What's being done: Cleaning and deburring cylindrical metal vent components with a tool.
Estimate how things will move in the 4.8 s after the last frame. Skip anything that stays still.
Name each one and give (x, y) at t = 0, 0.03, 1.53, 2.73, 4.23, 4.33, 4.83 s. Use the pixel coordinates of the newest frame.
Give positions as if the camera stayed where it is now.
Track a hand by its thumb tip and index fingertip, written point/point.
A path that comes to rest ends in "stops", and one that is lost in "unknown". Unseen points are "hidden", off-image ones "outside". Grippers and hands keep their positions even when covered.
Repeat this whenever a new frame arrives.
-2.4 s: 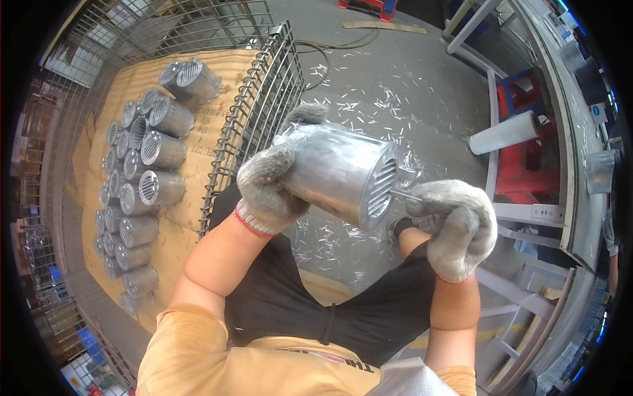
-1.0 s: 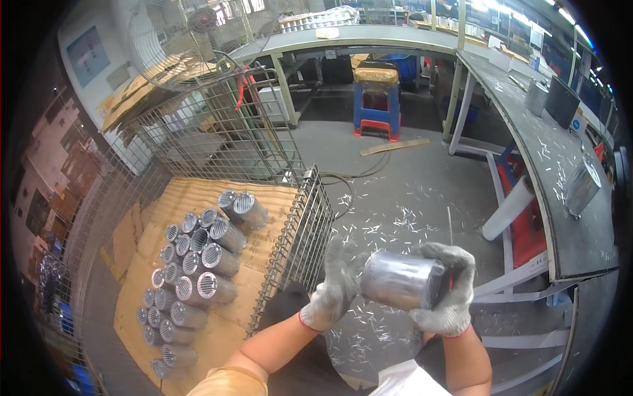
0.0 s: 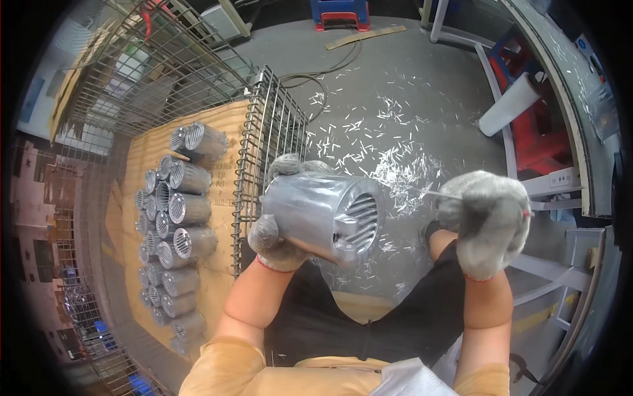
cylindrical metal vent housing: (321, 216) (322, 217) (322, 225) (313, 226) (306, 226) (305, 228) (325, 223)
thin red-handled deburring tool: (450, 197) (447, 204) (395, 239) (428, 248) (403, 251) (397, 251) (374, 238)
left hand: (263, 229)/(295, 161) (261, 231)/(295, 161) (269, 245)/(292, 165) (265, 235)/(294, 168) (252, 203)/(283, 169) (250, 211)/(284, 167) (253, 235)/(297, 161)
right hand: (510, 197)/(466, 198) (505, 214)/(461, 204) (406, 284)/(394, 254) (381, 250)/(384, 222) (418, 291)/(402, 273) (420, 301)/(397, 268) (403, 269)/(378, 249)

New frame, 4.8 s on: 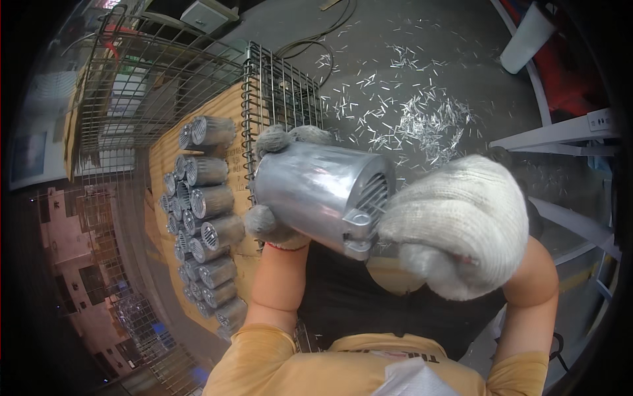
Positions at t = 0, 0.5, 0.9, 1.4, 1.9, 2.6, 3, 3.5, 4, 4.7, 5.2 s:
cylindrical metal vent housing: (324, 197) (306, 197) (308, 195) (312, 189) (313, 194) (318, 192) (305, 181) (312, 192) (320, 184) (320, 183) (305, 171)
thin red-handled deburring tool: (381, 211) (439, 184) (398, 205) (385, 181) (386, 190) (398, 193) (439, 169) (402, 206) (472, 166) (393, 211) (404, 177)
left hand: (242, 226)/(282, 133) (232, 198)/(265, 143) (235, 218)/(268, 135) (241, 216)/(270, 130) (244, 221)/(265, 135) (252, 217)/(275, 123) (233, 211)/(266, 122) (254, 222)/(264, 128) (259, 209)/(285, 124) (253, 204)/(280, 125) (225, 206)/(280, 122)
right hand: (421, 246)/(385, 225) (489, 208)/(465, 180) (430, 253)/(404, 216) (408, 207)/(393, 174) (394, 220)/(390, 183) (414, 233)/(406, 199) (500, 156)/(461, 152) (427, 256)/(402, 222) (428, 180)/(408, 181) (410, 265)/(393, 234) (469, 142)/(430, 168)

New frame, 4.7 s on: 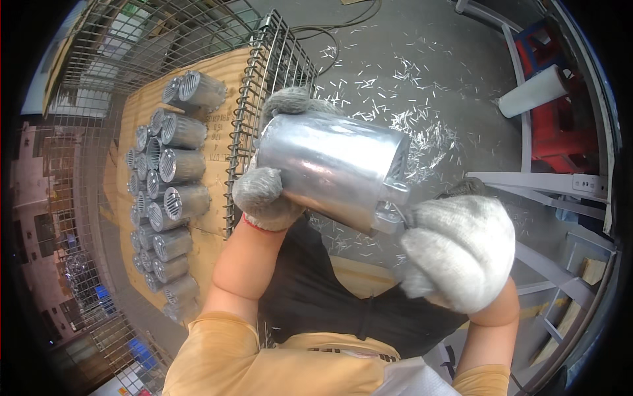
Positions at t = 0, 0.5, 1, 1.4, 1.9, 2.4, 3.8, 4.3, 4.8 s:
cylindrical metal vent housing: (333, 170) (320, 154) (331, 173) (336, 179) (339, 180) (330, 169) (577, 138) hidden hidden
thin red-handled deburring tool: (402, 216) (427, 186) (425, 204) (450, 231) (442, 202) hidden hidden hidden hidden
left hand: (260, 176)/(299, 99) (224, 172)/(302, 95) (260, 187)/(306, 95) (257, 173)/(298, 99) (247, 199)/(302, 99) (256, 153)/(321, 99) (368, 133)/(370, 112) (277, 69)/(306, 72) (356, 122)/(351, 113)
right hand: (405, 271)/(404, 239) (494, 172)/(451, 184) (455, 221)/(442, 206) (482, 244)/(465, 232) (451, 245)/(449, 221) (539, 155)/(501, 127) unknown

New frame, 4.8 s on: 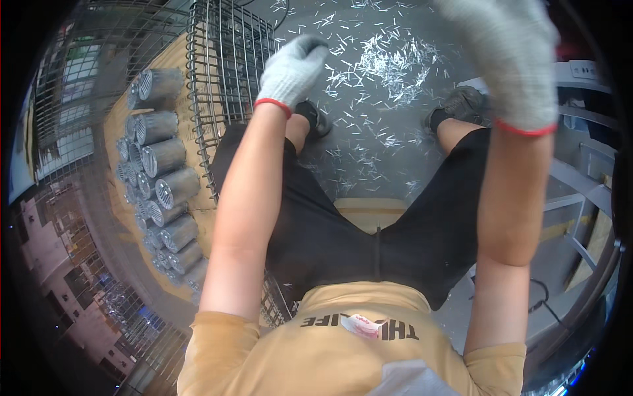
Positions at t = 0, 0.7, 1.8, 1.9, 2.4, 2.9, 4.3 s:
left hand: (324, 50)/(319, 45) (326, 107)/(319, 99) (327, 77)/(325, 74) (321, 90)/(316, 86) (316, 101)/(318, 94) (315, 95)/(320, 92) (313, 96)/(310, 91)

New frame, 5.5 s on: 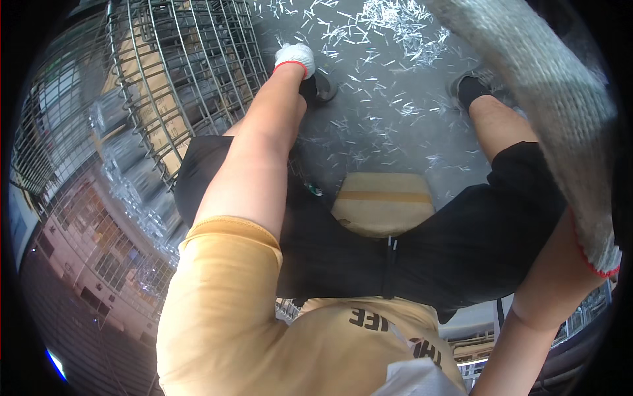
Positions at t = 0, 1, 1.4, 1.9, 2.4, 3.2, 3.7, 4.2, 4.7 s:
thin red-handled deburring tool: hidden hidden outside hidden hidden hidden hidden (555, 377) (360, 376)
cylindrical metal vent housing: (166, 206) (166, 206) (166, 206) (166, 206) (173, 199) hidden (198, 131) (151, 259) (167, 226)
left hand: (306, 66)/(302, 58) outside (138, 35)/(133, 11) (182, 223)/(159, 222) (185, 192)/(153, 189) unknown
right hand: (438, 25)/outside outside outside outside (203, 111)/(209, 63) unknown

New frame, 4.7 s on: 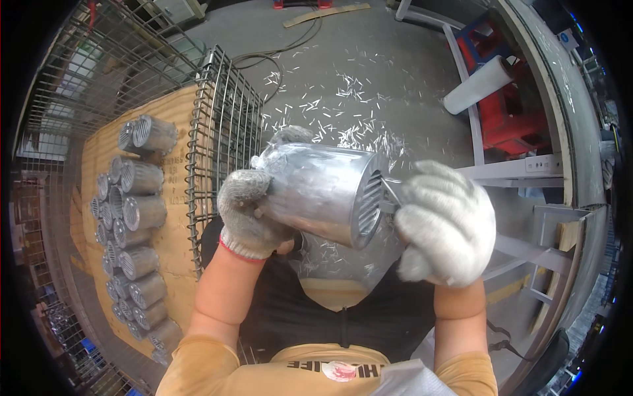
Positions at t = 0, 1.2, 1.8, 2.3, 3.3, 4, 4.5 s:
thin red-handled deburring tool: (393, 195) (417, 226) (428, 214) (414, 206) hidden (400, 175) (447, 189)
cylindrical metal vent housing: (321, 193) (324, 200) (308, 183) (309, 188) (322, 181) (350, 203) (308, 194)
left hand: (250, 174)/(307, 136) (191, 180)/(303, 134) (237, 185)/(277, 121) (219, 187)/(281, 123) (240, 165)/(307, 129) (278, 170)/(329, 147) (237, 215)/(273, 130)
right hand: (393, 242)/(407, 216) (450, 220)/(430, 210) (401, 206)/(385, 199) (465, 214)/(427, 211) (494, 147)/(459, 152) (357, 250)/(396, 138) (468, 188)/(458, 164)

